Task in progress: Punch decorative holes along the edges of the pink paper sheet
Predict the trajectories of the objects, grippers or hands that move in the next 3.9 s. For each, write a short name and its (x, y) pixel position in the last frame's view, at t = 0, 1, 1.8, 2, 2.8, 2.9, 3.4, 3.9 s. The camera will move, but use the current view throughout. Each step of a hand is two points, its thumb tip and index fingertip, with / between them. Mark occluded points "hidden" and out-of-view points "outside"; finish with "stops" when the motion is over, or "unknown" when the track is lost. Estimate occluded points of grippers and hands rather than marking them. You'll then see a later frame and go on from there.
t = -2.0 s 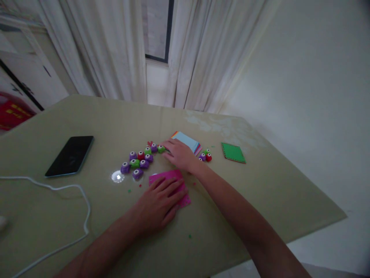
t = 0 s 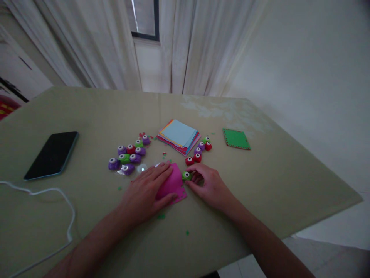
green craft punch: (186, 176) (186, 179) (186, 181) (186, 181) (182, 181) stops
right hand: (187, 182)/(185, 173) (189, 184)/(185, 177) (188, 186)/(184, 179) (188, 186)/(185, 180) (186, 185)/(181, 178) stops

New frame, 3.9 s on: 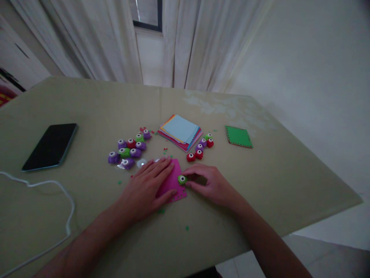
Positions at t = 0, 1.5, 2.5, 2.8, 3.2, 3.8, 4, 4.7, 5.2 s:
green craft punch: (182, 180) (180, 179) (193, 171) (200, 159) stops
purple craft punch: (128, 164) (128, 164) (128, 164) (128, 164) (128, 164) (172, 161) (190, 172) (187, 172) (183, 176)
left hand: (176, 190)/(176, 163) (174, 191)/(179, 185) (170, 190)/(175, 165) (172, 196)/(176, 165) (173, 195)/(179, 173) (177, 201)/(181, 173) (179, 202)/(182, 168) stops
right hand: (185, 183)/(181, 177) (187, 187)/(181, 185) (195, 174)/(192, 170) (202, 163)/(200, 157) (158, 162)/(157, 156) (168, 167)/(171, 159) (188, 176)/(188, 169) (188, 178)/(184, 171) (186, 181)/(181, 174)

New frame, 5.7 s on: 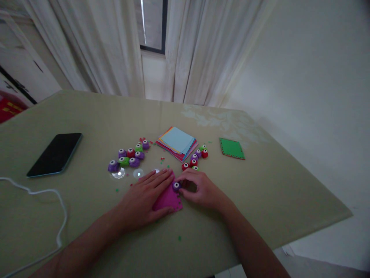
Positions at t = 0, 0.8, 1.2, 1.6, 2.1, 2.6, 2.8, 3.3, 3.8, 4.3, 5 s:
purple craft punch: (176, 186) (178, 187) (177, 188) (177, 187) (178, 188) (177, 188) (177, 187) (178, 186) (189, 170) stops
purple craft punch: (134, 162) (134, 162) (134, 162) (134, 162) (134, 162) (134, 162) (134, 162) (134, 162) (134, 162) (134, 162) (189, 184)
left hand: (172, 210)/(177, 176) (171, 200)/(178, 180) (169, 205)/(176, 179) (170, 202)/(176, 179) (168, 201)/(176, 181) (167, 201)/(178, 189) (168, 199)/(175, 192) (166, 192)/(171, 176) (165, 203)/(173, 177) (169, 209)/(169, 184) (169, 207)/(175, 178)
right hand: (180, 190)/(174, 184) (182, 190)/(177, 179) (179, 193)/(175, 185) (181, 193)/(176, 181) (181, 193)/(176, 181) (181, 194)/(176, 191) (180, 194)/(177, 194) (178, 190)/(175, 185) (188, 173)/(186, 164) (131, 168)/(131, 160) (188, 189)/(187, 181)

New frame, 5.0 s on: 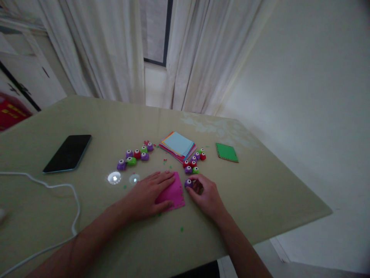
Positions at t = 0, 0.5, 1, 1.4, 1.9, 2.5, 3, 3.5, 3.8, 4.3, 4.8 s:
purple craft punch: (189, 183) (185, 180) (185, 181) (185, 182) (181, 183) (180, 184) (182, 184) (182, 186) (182, 185) (187, 179) (190, 173)
left hand: (171, 203)/(176, 177) (171, 203)/(176, 178) (172, 203)/(178, 177) (172, 204)/(178, 177) (172, 205)/(178, 178) (172, 206)/(178, 178) (175, 204)/(184, 182) (171, 192)/(181, 184) (170, 191)/(182, 184) (170, 203)/(176, 176) (172, 207)/(176, 176)
right hand: (188, 188)/(187, 180) (185, 184)/(184, 177) (186, 185)/(185, 179) (185, 187)/(184, 180) (182, 186)/(180, 180) (182, 186)/(179, 181) (188, 186)/(181, 180) (186, 189)/(179, 184) (186, 188)/(179, 180) (186, 183)/(185, 178) (182, 172)/(181, 164)

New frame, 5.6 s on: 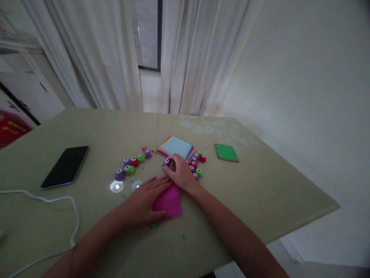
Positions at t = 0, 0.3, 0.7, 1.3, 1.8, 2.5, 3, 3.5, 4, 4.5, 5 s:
pink paper sheet: (164, 201) (164, 201) (163, 189) (164, 188) (164, 189) (164, 191) stops
green craft punch: (199, 172) (207, 173) stops
purple craft punch: (166, 164) (178, 161) (179, 178) (179, 176) (178, 177) (178, 181) stops
left hand: (169, 213)/(176, 182) (168, 211)/(174, 181) (168, 200)/(170, 174) (169, 200)/(171, 174) (169, 203)/(172, 176) (170, 205)/(174, 176) (171, 206)/(174, 176) (171, 207)/(174, 176) (172, 207)/(174, 175) (172, 202)/(179, 178) (171, 197)/(179, 181)
right hand: (166, 167)/(166, 162) (176, 166)/(178, 161) (180, 183)/(179, 177) (179, 181)/(180, 175) (179, 182)/(177, 176) (179, 186)/(178, 181) (178, 183)/(176, 179) (177, 183)/(175, 179) (177, 184)/(175, 178) (179, 182)/(175, 174) (180, 183)/(176, 177)

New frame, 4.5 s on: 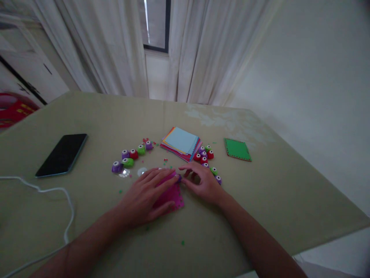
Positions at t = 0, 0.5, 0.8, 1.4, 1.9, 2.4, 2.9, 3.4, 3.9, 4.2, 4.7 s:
pink paper sheet: (164, 192) (164, 192) (163, 192) (162, 195) (159, 197) (159, 196) (160, 195) (160, 195) (159, 190) stops
purple craft punch: (178, 178) (178, 178) (177, 180) (176, 180) (175, 180) (193, 167) (198, 163) stops
green craft punch: (128, 162) (128, 162) (128, 162) (128, 162) (128, 162) (128, 162) (128, 162) (138, 157) (177, 172) stops
left hand: (173, 202)/(181, 177) (171, 196)/(181, 179) (170, 193)/(181, 182) (165, 188)/(179, 178) (167, 187)/(171, 170) (167, 195)/(171, 171) (169, 199)/(169, 177) (168, 198)/(171, 176) (170, 198)/(169, 168) stops
right hand: (182, 180)/(178, 171) (182, 181)/(178, 175) (180, 185)/(172, 177) (179, 183)/(177, 182) (174, 185)/(171, 177) (188, 168)/(189, 165) (152, 166)/(150, 160) (141, 161)/(140, 156) (179, 177)/(176, 171) stops

